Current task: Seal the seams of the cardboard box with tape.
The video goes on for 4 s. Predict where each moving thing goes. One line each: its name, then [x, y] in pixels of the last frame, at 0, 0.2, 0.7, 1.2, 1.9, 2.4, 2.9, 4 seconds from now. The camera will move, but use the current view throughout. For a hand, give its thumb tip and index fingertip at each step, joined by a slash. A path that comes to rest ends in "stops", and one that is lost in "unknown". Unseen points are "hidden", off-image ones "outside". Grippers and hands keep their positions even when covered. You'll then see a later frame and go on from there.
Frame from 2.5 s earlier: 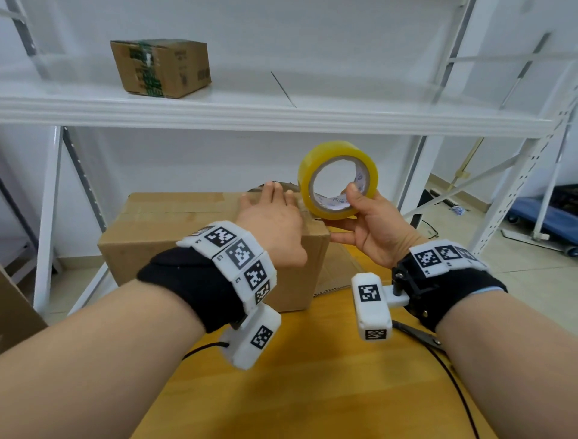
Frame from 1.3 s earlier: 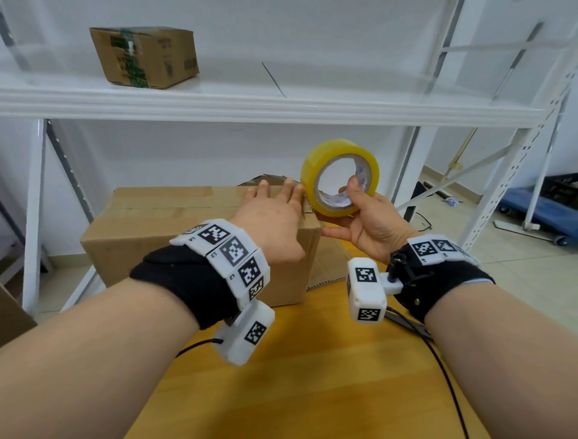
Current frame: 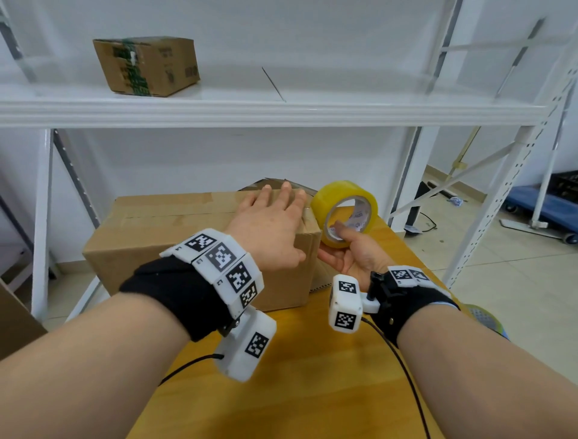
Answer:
large brown cardboard box: [199, 235] [198, 238] [201, 236] [207, 240] [270, 239] [252, 256] [271, 254] [274, 251]
yellow tape roll: [344, 214] [345, 216] [339, 220] [352, 197] [228, 74] [189, 105] [242, 100] [285, 96]
left hand: [306, 250]/[305, 184] [312, 249]/[296, 180] [316, 251]/[303, 181] [315, 245]/[302, 153] [270, 185]/[170, 104] [241, 201]/[191, 138] [273, 197]/[228, 132] [271, 197]/[224, 119]
right hand: [331, 222]/[318, 227] [329, 226]/[319, 229] [321, 232]/[316, 237] [334, 211]/[327, 219] [229, 74]/[242, 80] [171, 128]/[198, 101] [248, 114]/[251, 107] [291, 97]/[292, 98]

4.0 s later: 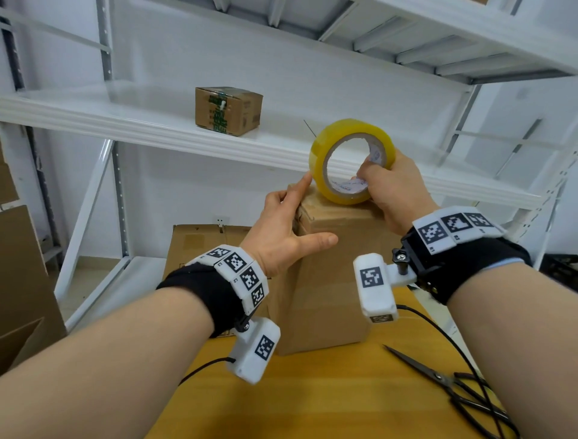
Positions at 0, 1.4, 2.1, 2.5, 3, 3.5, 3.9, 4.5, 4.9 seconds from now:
large brown cardboard box: [325, 276] [330, 279] [331, 278] [332, 278] [333, 278] [334, 280] [342, 277] [339, 276] [325, 277]
yellow tape roll: [352, 162] [349, 166] [362, 167] [354, 165] [369, 169] [367, 169] [375, 168] [367, 169] [349, 168]
left hand: [335, 234]/[306, 171] [337, 236]/[320, 212] [337, 236]/[326, 205] [333, 233]/[326, 204] [339, 237]/[336, 203] [342, 233]/[335, 210] [330, 197]/[332, 176] [326, 204]/[316, 195] [332, 217]/[326, 172]
right hand: [359, 164]/[355, 163] [357, 168]/[354, 166] [373, 172]/[377, 175] [352, 174]/[359, 164] [370, 183]/[381, 163] [370, 171]/[388, 160] [382, 160]/[409, 175] [358, 166]/[383, 183] [353, 160]/[356, 166]

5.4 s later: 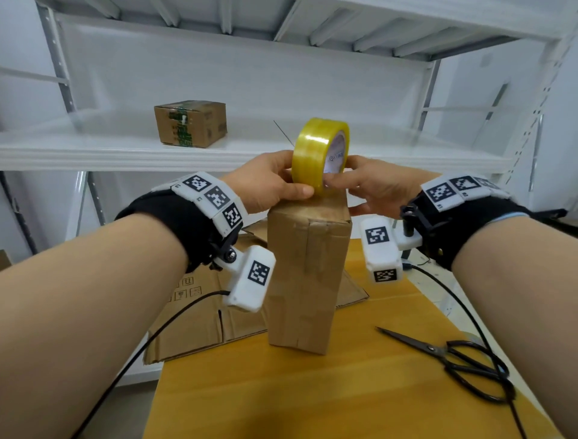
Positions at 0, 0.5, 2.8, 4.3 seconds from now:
yellow tape roll: [321, 156] [325, 156] [321, 147] [309, 142]
black scissors: [443, 354] [443, 354] [424, 324] [381, 198]
left hand: [312, 194]/[318, 171] [325, 203]/[330, 178] [327, 188]/[317, 162] [318, 176]/[303, 152]
right hand: [312, 181]/[320, 169] [310, 215]/[303, 204] [436, 331]/[439, 329] [375, 221]/[367, 204]

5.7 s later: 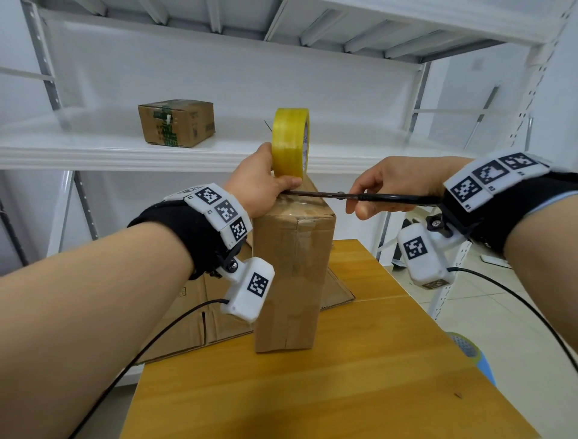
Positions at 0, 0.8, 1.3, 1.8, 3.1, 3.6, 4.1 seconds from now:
yellow tape roll: [290, 143] [280, 139] [279, 144] [277, 146] [250, 146] [251, 143] [250, 116]
black scissors: [357, 196] [385, 201] [381, 321] [378, 337] stops
left hand: [301, 175]/[285, 152] [297, 165]/[279, 155] [297, 165]/[280, 156] [298, 164]/[280, 156] [291, 163]/[274, 162] [290, 163]/[275, 165] [270, 120]/[278, 134]
right hand: [344, 212]/[346, 211] [374, 215]/[367, 210] [386, 333]/[400, 331] [376, 308]/[383, 309] [287, 206]/[291, 212] [277, 203]/[293, 231] [331, 133]/[325, 141]

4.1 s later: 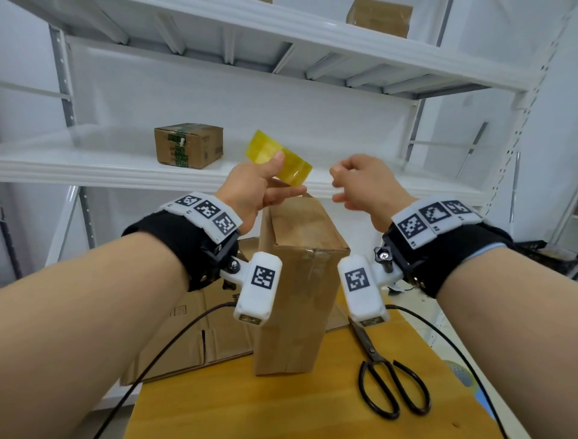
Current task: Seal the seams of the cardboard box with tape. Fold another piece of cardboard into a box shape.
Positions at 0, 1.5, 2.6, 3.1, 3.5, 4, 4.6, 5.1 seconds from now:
yellow tape roll: [279, 158] [386, 316] [405, 334] stops
left hand: [283, 152]/[290, 164] [245, 233]/[254, 245] [305, 232]/[296, 233] [281, 213]/[280, 224] [313, 255]/[314, 223] [314, 258]/[312, 225] [291, 232]/[311, 228] [306, 267]/[310, 227]
right hand: [338, 165]/[332, 172] [387, 319]/[387, 317] [298, 220]/[310, 236] [294, 274]/[302, 207] [302, 265]/[306, 212] [313, 243]/[302, 216] [326, 232]/[308, 220] [302, 257]/[301, 219]

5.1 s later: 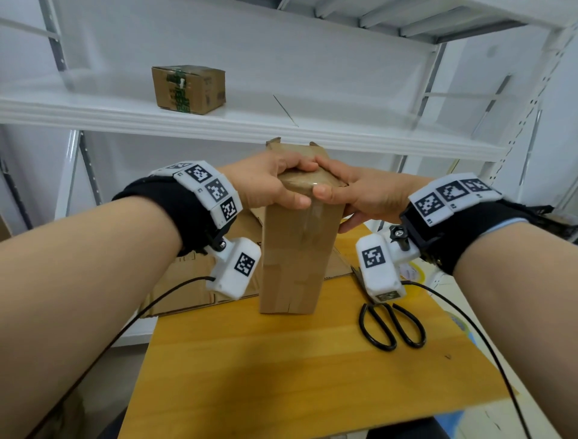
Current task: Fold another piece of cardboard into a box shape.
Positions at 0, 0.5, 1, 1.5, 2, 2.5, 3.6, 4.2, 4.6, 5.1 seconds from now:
large brown cardboard box: [298, 234] [299, 231] [300, 230] [303, 227] [310, 199] [262, 247] [276, 238] [329, 204] [353, 194] [364, 204]
left hand: [314, 204]/[319, 168] [312, 207]/[316, 167] [313, 210]/[317, 163] [271, 145]/[274, 171] [301, 197]/[300, 184] [236, 209]/[212, 176] [260, 254]/[193, 178] [279, 213]/[258, 165] [293, 207]/[295, 172] [307, 202]/[304, 182]
right hand: [310, 194]/[309, 159] [297, 225]/[309, 213] [292, 267]/[309, 238] [349, 163]/[335, 189] [332, 153]/[349, 149] [313, 184]/[305, 177] [309, 213]/[335, 196] [367, 202]/[394, 177] [400, 210]/[393, 190] [397, 227]/[405, 203]

